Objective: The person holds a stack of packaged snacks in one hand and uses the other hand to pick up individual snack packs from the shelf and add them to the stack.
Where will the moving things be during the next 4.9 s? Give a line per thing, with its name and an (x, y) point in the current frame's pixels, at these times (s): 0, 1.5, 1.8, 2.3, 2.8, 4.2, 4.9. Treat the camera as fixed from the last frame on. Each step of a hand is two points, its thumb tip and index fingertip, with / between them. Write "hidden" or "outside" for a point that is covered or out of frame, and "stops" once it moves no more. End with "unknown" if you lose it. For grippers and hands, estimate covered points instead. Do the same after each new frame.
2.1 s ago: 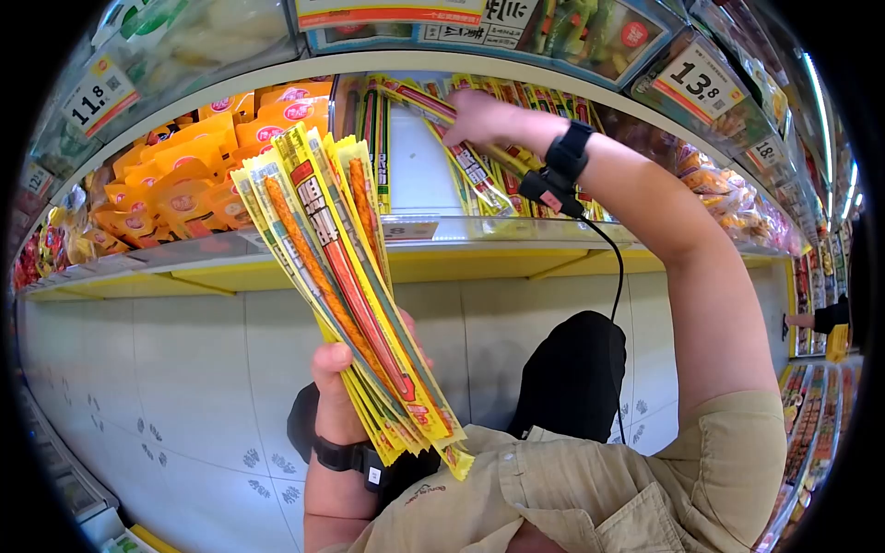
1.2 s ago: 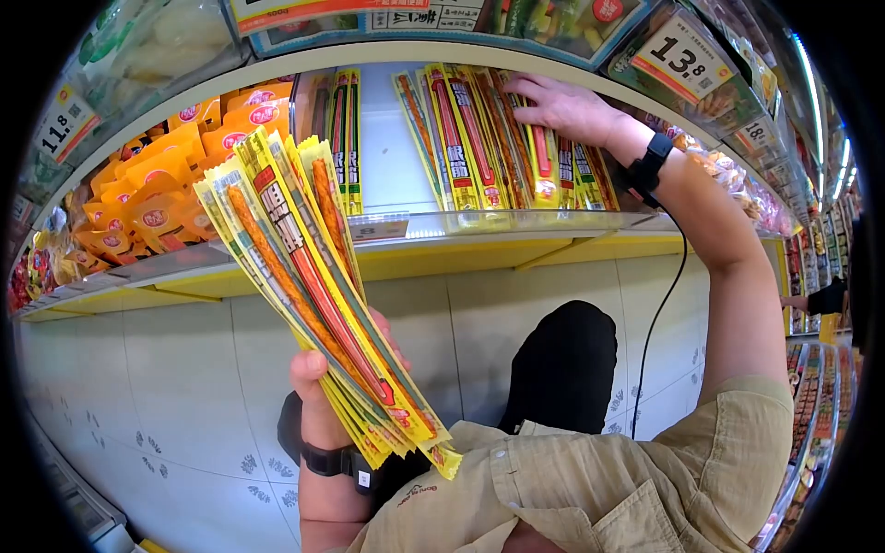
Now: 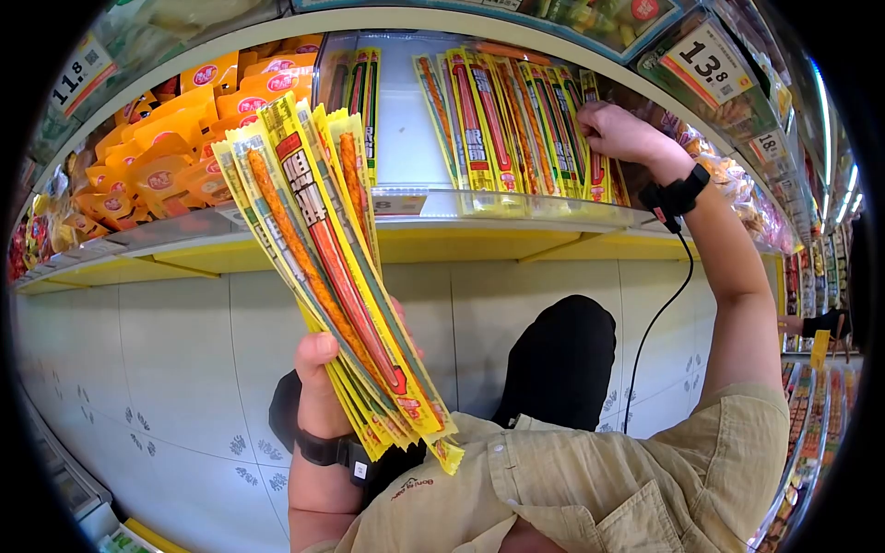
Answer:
stack of yellow snack stick packs: (332, 274) (356, 287) (351, 283) (353, 275) (351, 275) (359, 283) (343, 294)
red-label snack stick pack: (595, 138) (620, 160) (620, 160) (620, 160) hidden hidden hidden
red-label snack stick pack: (346, 270) (515, 127) (553, 124) (577, 134) hidden hidden hidden
green-label snack stick pack: hidden hidden hidden hidden hidden (493, 211) (392, 106)
left hand: (320, 331)/(385, 295) (347, 338)/(398, 290) (342, 338)/(391, 292) (342, 332)/(395, 288) (352, 327)/(397, 285) (370, 333)/(408, 281) (348, 347)/(396, 291)
right hand: (597, 138)/(593, 130) (544, 151)/(523, 142) (596, 96)/(585, 88) (576, 106)/(563, 99) (552, 148)/(547, 134) (513, 169)/(513, 163) (418, 83)/(413, 83)

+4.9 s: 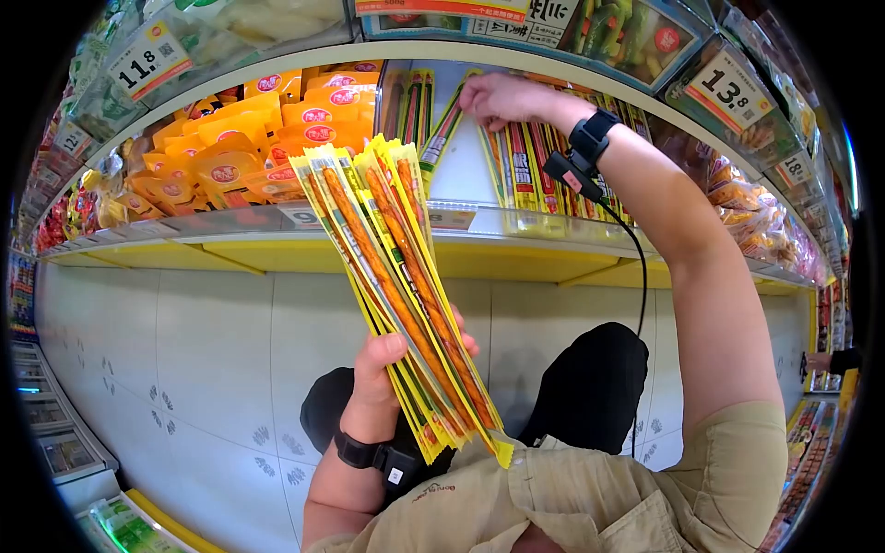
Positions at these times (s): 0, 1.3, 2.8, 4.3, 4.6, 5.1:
stack of yellow snack stick packs: (394, 293) (366, 285) (398, 332) (391, 343) stops
green-label snack stick pack: hidden hidden (431, 310) (409, 306) (400, 316) (414, 229)
left hand: (395, 340)/(442, 296) (375, 323)/(421, 278) (429, 366)/(434, 321) (418, 358)/(412, 317) (413, 358)/(407, 320) (399, 360)/(404, 331)
right hand: (470, 107)/(465, 106) (458, 269)/(456, 249) (465, 332)/(471, 324) (458, 336)/(453, 318) (443, 372)/(448, 338) (528, 272)/(502, 248)

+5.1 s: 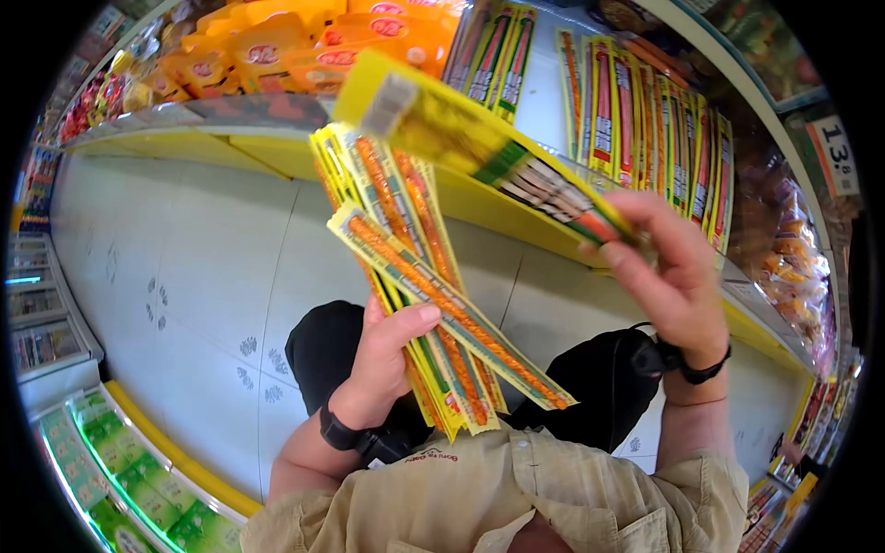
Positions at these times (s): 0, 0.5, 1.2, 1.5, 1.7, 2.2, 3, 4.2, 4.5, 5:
stack of yellow snack stick packs: (412, 283) (417, 270) (414, 269) (417, 267) (419, 267) (419, 265) (414, 266) (417, 270) (425, 277) (411, 269)
green-label snack stick pack: (491, 155) (575, 124) (554, 92) (554, 86) (547, 82) (520, 66) stops
green-label snack stick pack: hidden hidden hidden hidden hidden (584, 104) (601, 94) (566, 1) (597, 92) (533, 73)
right hand: (613, 249)/(594, 210) (634, 65)/(625, 60) (554, 77)/(530, 66) (558, 90)/(539, 71) (542, 83)/(535, 63) (593, 98)/(576, 85) (595, 79)/(589, 72) (631, 62)/(620, 48) (602, 43)/(596, 45) (569, 83)/(544, 70)

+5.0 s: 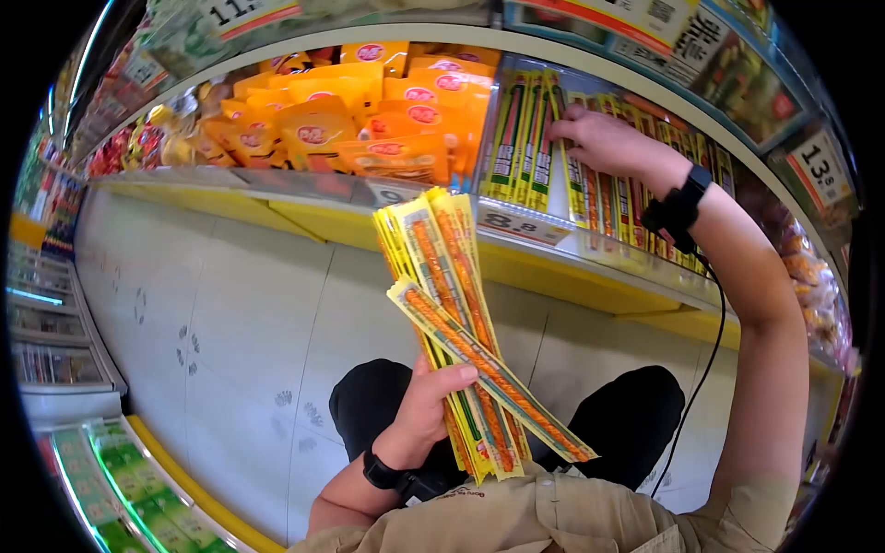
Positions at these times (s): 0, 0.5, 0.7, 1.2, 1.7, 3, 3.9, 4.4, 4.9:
green-label snack stick pack: (545, 142) (545, 144) (544, 144) (544, 145) (523, 143) (545, 144) stops
red-label snack stick pack: hidden hidden hidden hidden hidden (618, 183) (621, 175) (616, 159) (650, 169)
right hand: (577, 149)/(554, 139) (555, 136)/(560, 131) (554, 162)/(561, 149) (566, 158)/(573, 150) (531, 127)/(528, 115) (602, 189)/(599, 177) (609, 173)/(617, 169) (619, 145)/(616, 116) (653, 150)/(654, 146)

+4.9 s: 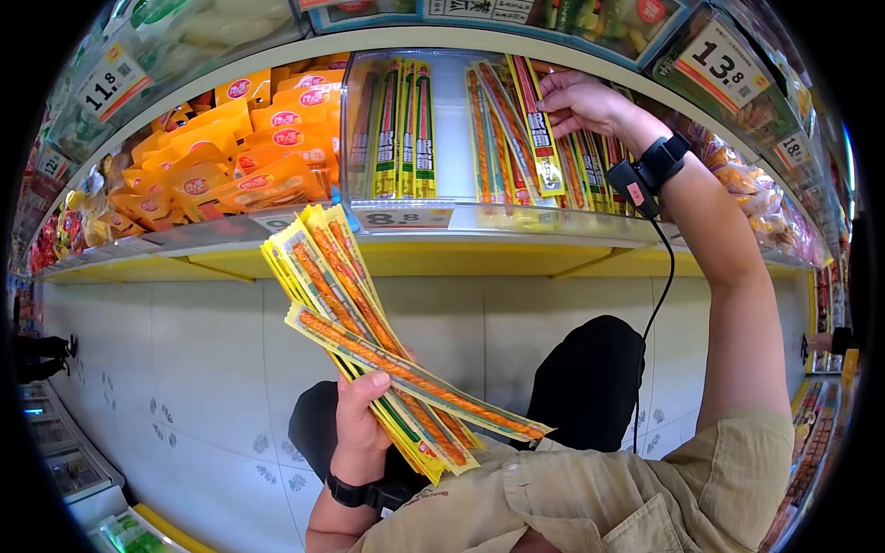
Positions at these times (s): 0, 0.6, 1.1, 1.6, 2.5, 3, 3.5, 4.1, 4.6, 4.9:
red-label snack stick pack: (535, 124) (640, 154) (642, 166) hidden hidden hidden hidden hidden hidden hidden
red-label snack stick pack: (506, 127) (506, 127) (506, 127) (519, 133) (639, 150) hidden hidden hidden hidden hidden
green-label snack stick pack: hidden hidden hidden hidden (479, 141) (479, 141) (511, 129) (493, 129) (459, 136) (459, 135)
right hand: (537, 104)/(537, 100) (637, 126)/(634, 115) (592, 131)/(592, 117) (512, 148)/(537, 143) (635, 142)/(634, 113) (482, 154)/(474, 137) (506, 134)/(501, 116) (535, 94)/(520, 91) (467, 121)/(450, 116) (444, 162)/(464, 129)

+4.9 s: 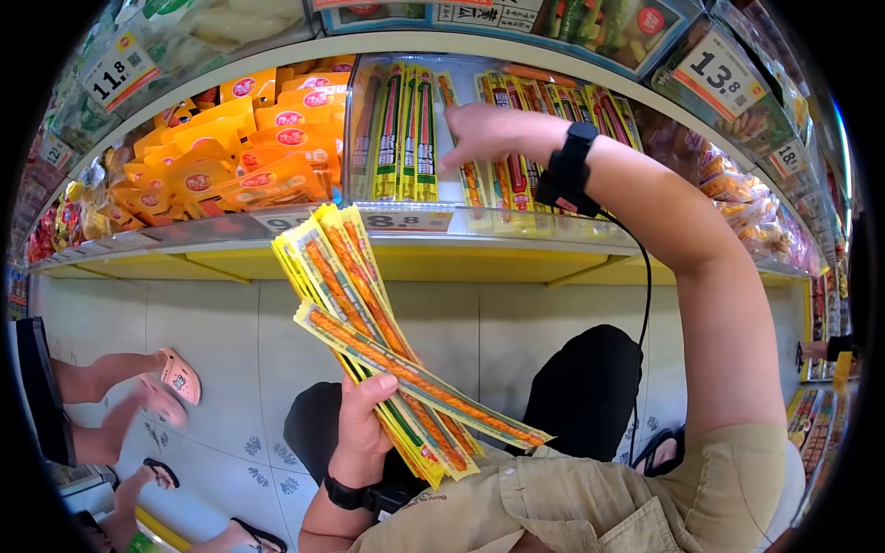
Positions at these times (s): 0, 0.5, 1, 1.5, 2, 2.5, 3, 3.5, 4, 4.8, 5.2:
green-label snack stick pack: (460, 141) (453, 134) (442, 139) stops
green-label snack stick pack: hidden hidden (498, 150) (498, 150) (499, 145) (526, 118) (520, 142) (467, 144) (455, 142) stops
green-label snack stick pack: hidden hidden hidden hidden hidden hidden hidden (494, 160) (494, 160) (479, 99) (473, 136)
right hand: (445, 167)/(466, 135) (454, 141)/(472, 149) (468, 131)/(471, 129) (500, 158)/(515, 136) (494, 146)/(496, 134) (536, 119)/(524, 102) (520, 88)/(500, 86) (469, 132)/(466, 124) (483, 143)/(485, 134) (528, 107)/(515, 95) (471, 101)/(455, 102)

